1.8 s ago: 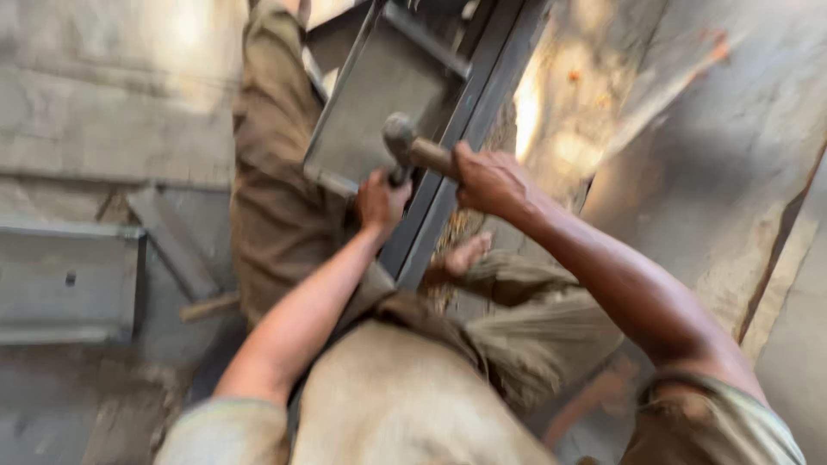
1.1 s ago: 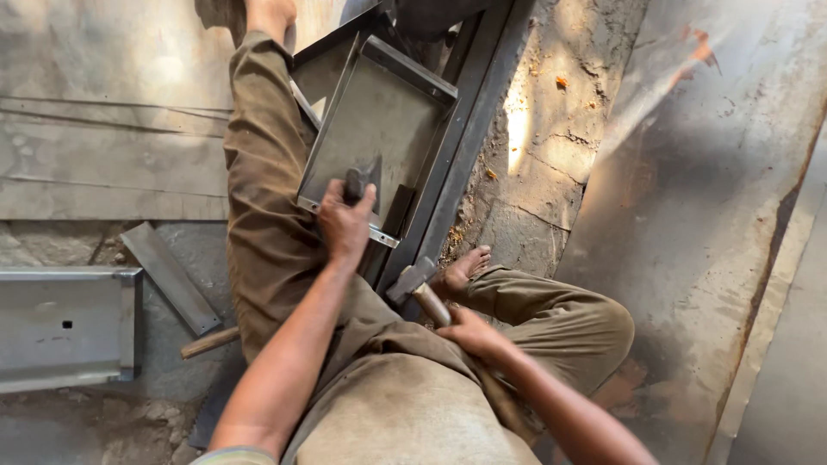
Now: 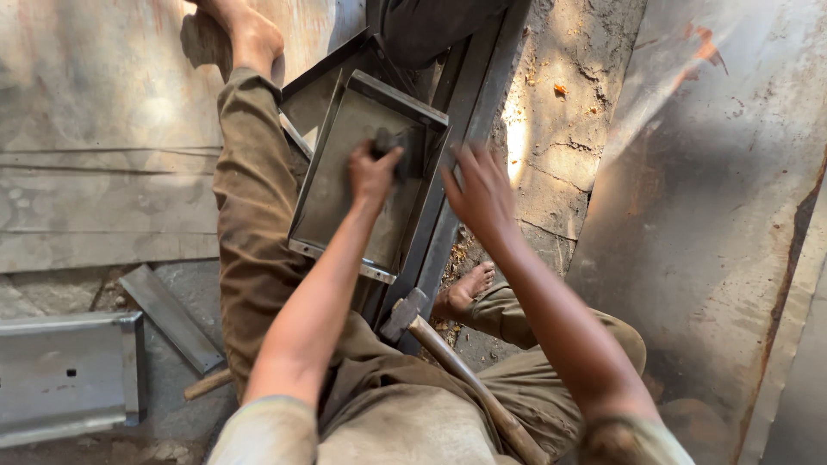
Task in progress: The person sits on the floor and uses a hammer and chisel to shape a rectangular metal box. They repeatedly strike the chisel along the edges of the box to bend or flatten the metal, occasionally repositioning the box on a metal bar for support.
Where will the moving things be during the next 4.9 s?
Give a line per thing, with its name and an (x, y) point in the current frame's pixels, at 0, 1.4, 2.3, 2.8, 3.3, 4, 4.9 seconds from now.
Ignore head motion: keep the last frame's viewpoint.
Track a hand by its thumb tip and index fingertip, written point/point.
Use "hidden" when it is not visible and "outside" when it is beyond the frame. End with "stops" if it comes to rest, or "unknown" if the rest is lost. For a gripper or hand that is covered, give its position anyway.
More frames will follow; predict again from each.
wide-bladed steel chisel: (389, 146) (408, 138) (371, 312) (319, 277) (319, 188) (315, 192) (509, 251)
rectangular sheet-metal box: (370, 176) (370, 176) (382, 189) (405, 145) (378, 167) (368, 172) (365, 172)
left hand: (402, 148)/(392, 145) (422, 141)/(412, 132) (392, 319)/(382, 315) (347, 279)/(328, 277) (340, 181)/(332, 161) (334, 186)/(322, 166) (388, 303)/(365, 276)
right hand: (448, 172)/(458, 155) (449, 368)/(449, 341) (334, 142)/(339, 144) (466, 154)/(482, 153) (408, 206)/(434, 205) (407, 262)/(405, 260) (520, 251)/(510, 227)

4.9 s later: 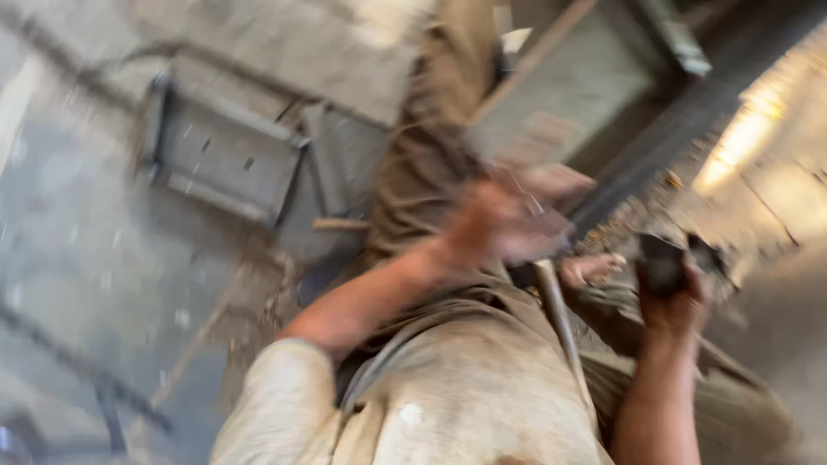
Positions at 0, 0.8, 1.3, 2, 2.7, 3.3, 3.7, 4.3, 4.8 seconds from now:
wide-bladed steel chisel: (672, 262) (571, 240) (558, 237) (520, 262) (553, 240) (597, 268) (552, 241) (631, 248) (583, 148)
left hand: (546, 222)/(548, 180) (349, 230)/(350, 218) (347, 189)/(345, 183) unknown
right hand: (688, 266)/(689, 239) (566, 234)/(574, 232) (547, 233)/(554, 232) (517, 262)/(511, 256) (550, 239)/(552, 236) (590, 260)/(595, 263) (553, 243)/(567, 238) (625, 246)/(636, 242) (599, 280)/(616, 275)

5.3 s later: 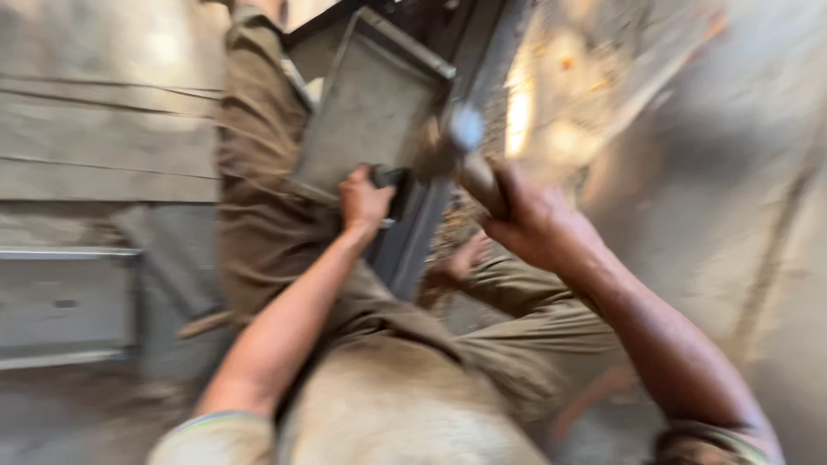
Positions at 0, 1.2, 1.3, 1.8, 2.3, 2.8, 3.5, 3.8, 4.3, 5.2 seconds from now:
wooden-handled hammer: (476, 174) (520, 57) (540, 55) (452, 84) outside (457, 21) (453, 299) (447, 333) (447, 333) (459, 309)
wide-bladed steel chisel: (390, 181) (397, 175) (393, 162) (416, 120) (430, 90) (424, 113) (377, 160) (268, 213) (265, 209) (391, 176)
left hand: (388, 181)/(374, 162) (405, 180)/(388, 172) (405, 166)/(387, 159) (427, 123)/(413, 115) (444, 92)/(425, 87) (434, 118)/(419, 114) (377, 164)/(362, 158) (271, 208)/(253, 212) (263, 205)/(252, 204) (396, 185)/(377, 176)
right hand: (484, 222)/(503, 194) (495, 106)/(530, 56) (494, 89)/(542, 25) (483, 112)/(480, 90) outside (495, 70)/(496, 34) (445, 296)/(455, 274) (453, 228)/(458, 240) (466, 194)/(470, 205) (450, 261)/(466, 245)

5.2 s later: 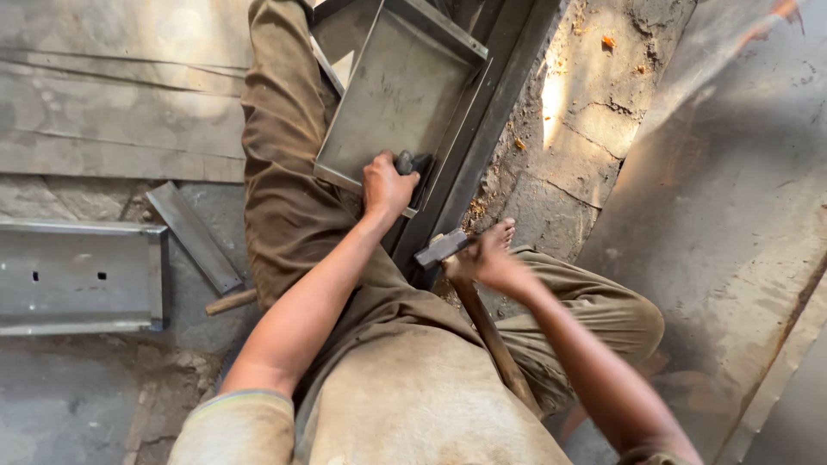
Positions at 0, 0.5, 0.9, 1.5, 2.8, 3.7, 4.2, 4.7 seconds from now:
wooden-handled hammer: (472, 304) (546, 100) (476, 187) (465, 295) (581, 93) (449, 264) (474, 274) (474, 274)
wide-bladed steel chisel: (412, 165) (414, 164) (409, 162) (373, 129) (448, 78) (451, 37) hidden hidden
rectangular sheet-metal box: (401, 106) (401, 106) (401, 106) (401, 106) (401, 106) (401, 106) (409, 124) (376, 119)
left hand: (416, 175)/(397, 165) (420, 172)/(404, 172) (419, 170)/(403, 170) (380, 131)/(363, 134) (459, 84)/(445, 87) (472, 39)/(460, 23) (448, 40)/(444, 22) (312, 68)/(282, 48)
right hand: (465, 254)/(481, 239) (501, 156)/(535, 118) (484, 226)/(497, 208) (430, 158)/(430, 139) (560, 152)/(586, 131) (436, 271)/(442, 255) (412, 207)/(397, 207) (454, 144)/(451, 145)

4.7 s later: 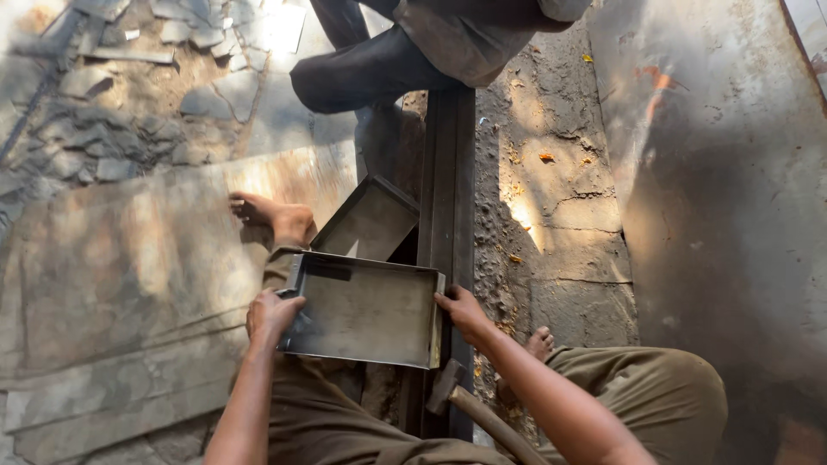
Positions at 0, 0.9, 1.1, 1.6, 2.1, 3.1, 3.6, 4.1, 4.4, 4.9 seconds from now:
wooden-handled hammer: (481, 413) (481, 413) (481, 413) (481, 413) (447, 313) (431, 304) (430, 306) (424, 304) (501, 413) (511, 459)
wide-bladed steel chisel: hidden (383, 328) (407, 344) (410, 346) (401, 338) (393, 315) (389, 304) (403, 312) (390, 319) (370, 424)
rectangular sheet-metal box: (362, 311) (338, 328) (336, 333) (325, 337) (325, 337) (325, 337) (325, 337) (325, 337) (325, 337) (354, 344)
left hand: (303, 299)/(280, 295) (387, 330)/(373, 321) (400, 352)/(394, 333) (406, 354)/(398, 347) (409, 342)/(383, 337) (398, 311)/(364, 297) (398, 309)/(370, 302) (412, 308)/(388, 302) (386, 326)/(377, 317) (350, 379)/(343, 395)
right hand: (437, 296)/(439, 295) (434, 310)/(435, 309) (434, 308)/(436, 309) (473, 368)/(487, 349) (471, 345)/(471, 312) (461, 316)/(456, 302) (454, 331)/(462, 296) (466, 317)/(461, 299) (503, 431)/(501, 398) (384, 308)/(385, 298)

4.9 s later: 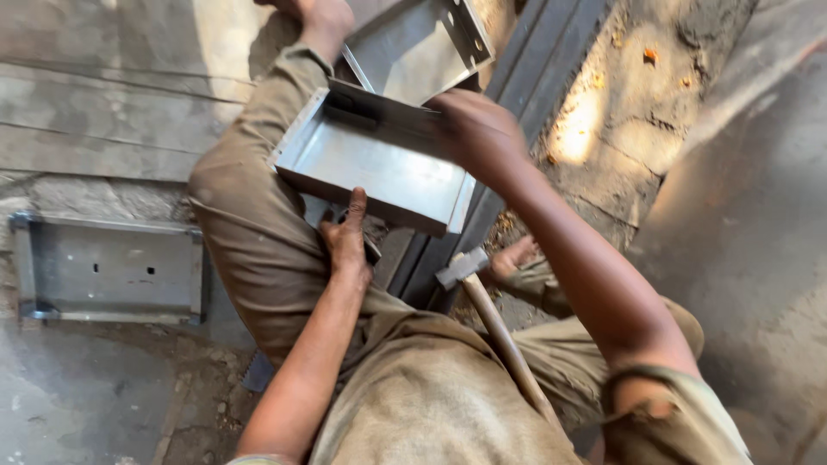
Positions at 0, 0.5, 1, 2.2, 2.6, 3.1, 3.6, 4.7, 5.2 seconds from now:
wooden-handled hammer: (494, 323) (494, 323) (494, 323) (494, 323) (494, 323) (494, 323) (512, 283) (492, 172) (507, 144)
wide-bladed steel chisel: (362, 242) (356, 233) (368, 102) (291, 108) (411, 166) (422, 189) (430, 186) (436, 164) (436, 155)
rectangular sheet-metal box: (377, 158) (378, 138) (418, 170) (376, 145) (362, 148) (355, 151) stops
small dark metal bar: (350, 116) (464, 106) (512, 141) (512, 141) (512, 141) (512, 141) (512, 141) hidden hidden
left hand: (360, 192)/(338, 203) (361, 192)/(345, 169) (380, 139)/(406, 82) (319, 118)/(282, 100) (408, 171)/(404, 153) (419, 199)/(415, 187) (424, 197)/(420, 174) (440, 176)/(416, 149) (445, 165)/(418, 143)
right hand: (436, 132)/(441, 120) (482, 138)/(484, 124) (559, 154)/(558, 134) (448, 183)/(456, 177) (448, 179)/(452, 176) (494, 211)/(499, 210) (492, 287)/(500, 261) (492, 173)/(507, 159) (485, 151)/(511, 122)

